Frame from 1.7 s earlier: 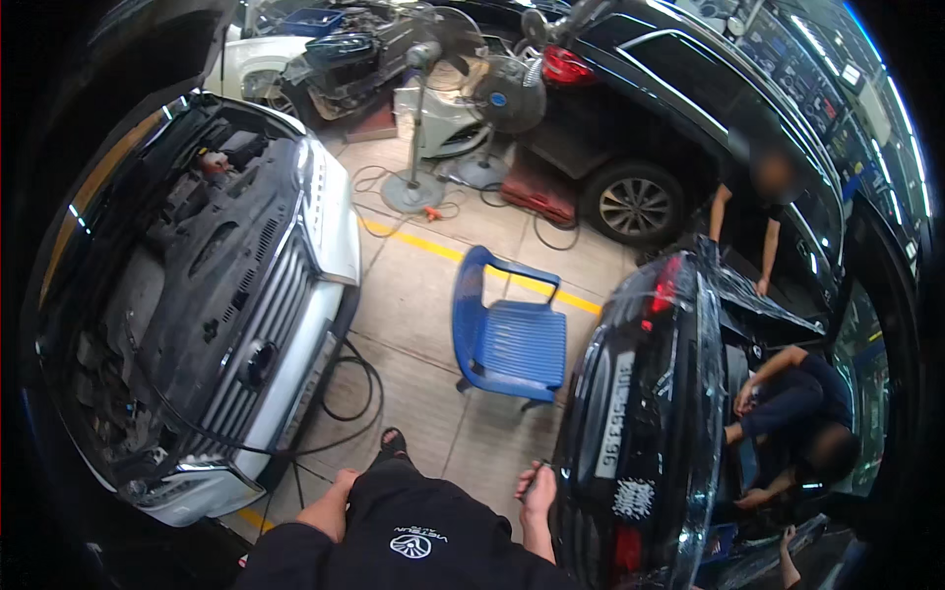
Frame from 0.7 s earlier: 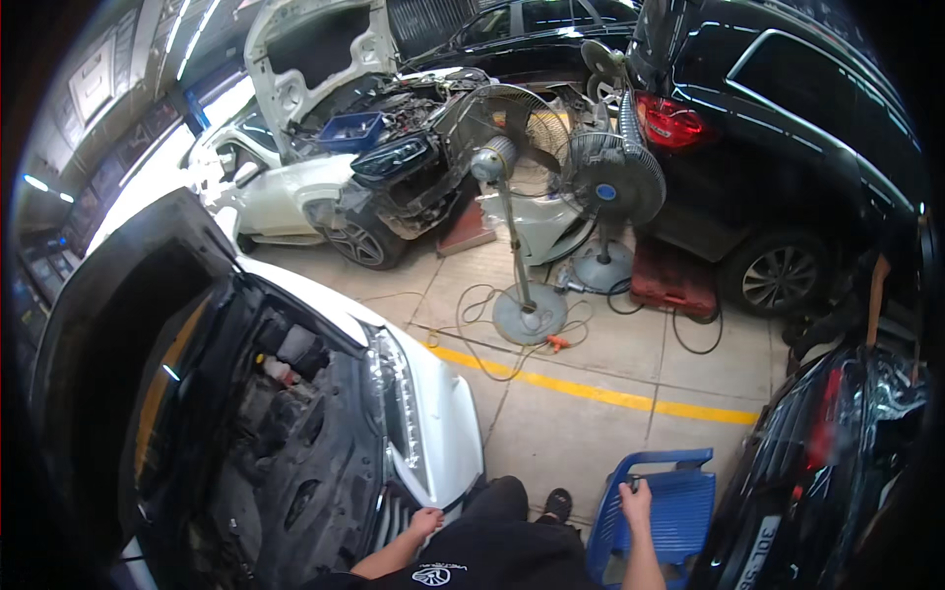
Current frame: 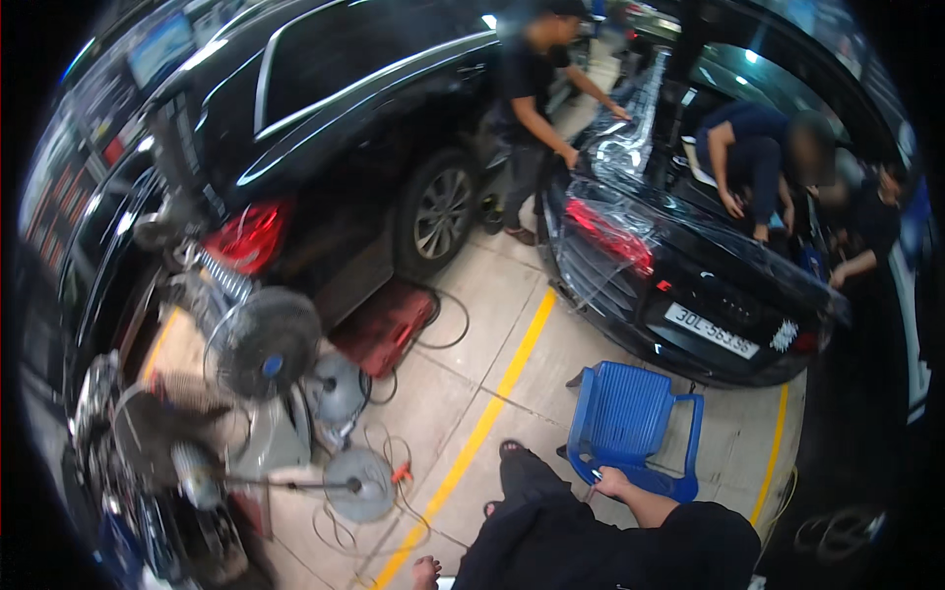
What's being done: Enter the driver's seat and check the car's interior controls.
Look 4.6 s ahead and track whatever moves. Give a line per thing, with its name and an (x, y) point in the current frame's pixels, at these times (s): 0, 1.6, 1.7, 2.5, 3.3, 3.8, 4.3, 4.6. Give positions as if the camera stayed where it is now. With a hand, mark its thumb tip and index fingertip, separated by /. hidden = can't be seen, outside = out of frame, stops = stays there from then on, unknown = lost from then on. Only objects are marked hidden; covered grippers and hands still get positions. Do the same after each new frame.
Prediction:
blue plastic chair: (632, 428) (620, 302) (620, 302) (620, 302) (620, 302) hidden hidden hidden
black and silver car key: (598, 473) (538, 263) (538, 260) hidden hidden hidden hidden hidden
left hand: (430, 555)/(435, 556) (465, 150)/(469, 154) (476, 130)/(480, 135) (537, 122)/(544, 129) (547, 132)/(557, 138) (548, 119)/(552, 130) (561, 121)/(562, 129) (579, 104)/(577, 115)
right hand: (590, 488)/(599, 479) (527, 261)/(534, 269) (528, 257)/(534, 265) (481, 282)/(484, 287) (498, 239)/(495, 243) (640, 206)/(640, 207) (652, 188)/(643, 178) (619, 149)/(620, 153)

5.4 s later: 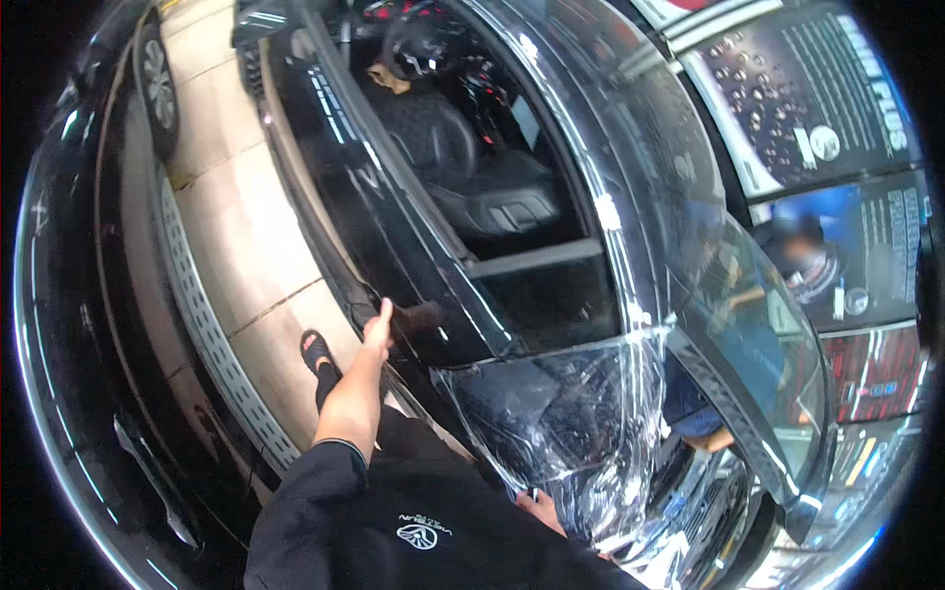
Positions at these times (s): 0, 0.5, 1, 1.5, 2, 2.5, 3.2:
black sports car driver's door: (369, 206) (293, 241) (293, 211) (289, 190) (264, 145) (220, 79) (206, 91)
black and silver car key: (532, 494) (533, 393) (526, 321) (554, 268) (589, 70) outside outside
left hand: (390, 297)/(395, 316) (293, 343)/(295, 352) (349, 382)/(293, 360) (294, 405)/(243, 377) (269, 403)/(226, 384) (255, 261)/(216, 228) (266, 256)/(227, 229)
right hand: (518, 491)/(519, 493) (518, 398)/(522, 399) (518, 333)/(519, 315) (545, 277)/(552, 255) (581, 75)/(595, 54) outside outside

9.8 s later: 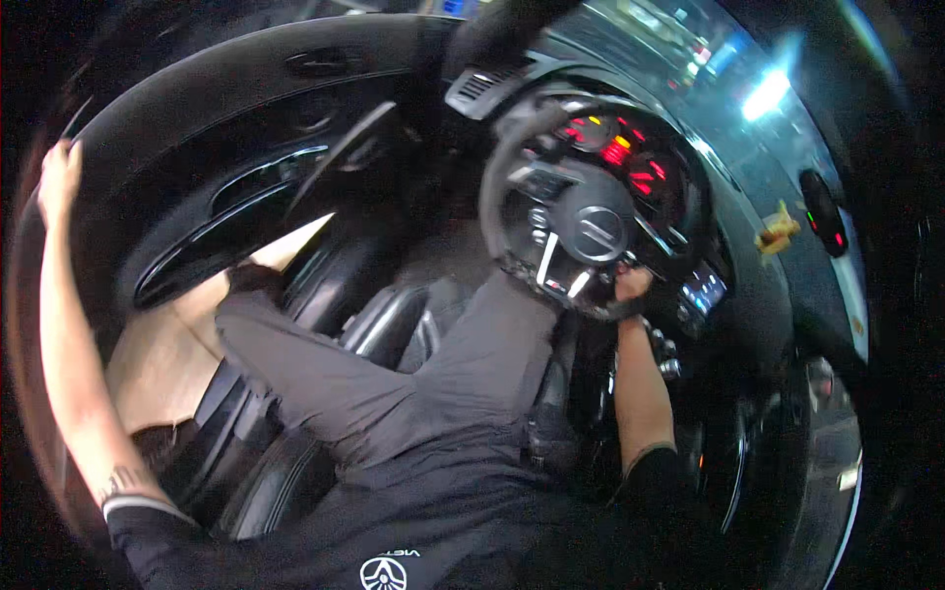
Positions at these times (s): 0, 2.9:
black sports car driver's door: (222, 155) (242, 140)
left hand: (101, 118)/(92, 117) (87, 134)/(80, 126)
right hand: (636, 274)/(639, 277) (663, 272)/(661, 262)

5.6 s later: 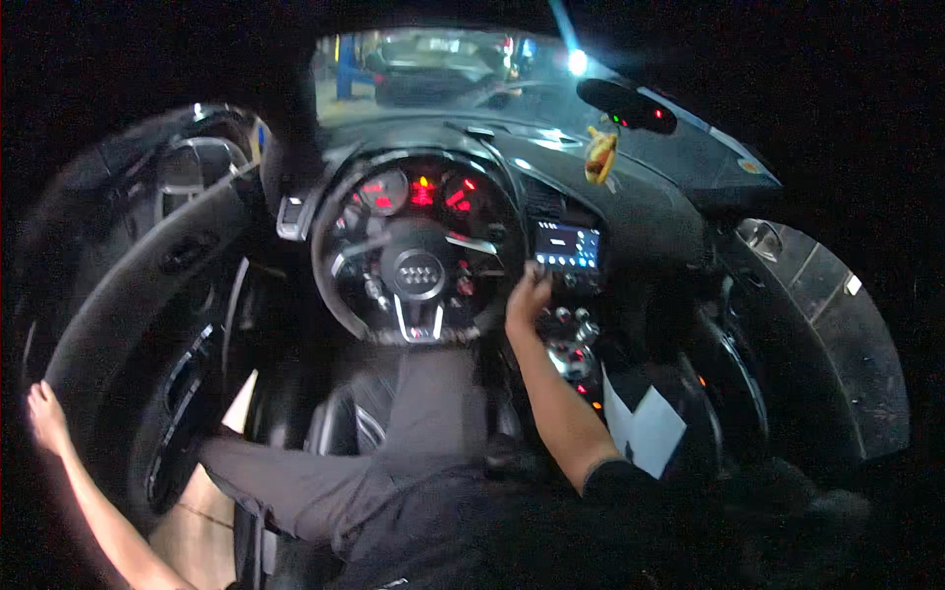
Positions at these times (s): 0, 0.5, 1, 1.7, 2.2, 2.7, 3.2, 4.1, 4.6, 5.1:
black and silver car key: (537, 273) (508, 404) (469, 431) stops
right hand: (533, 264)/(533, 266) (491, 407)/(494, 403) (463, 443)/(466, 426) stops

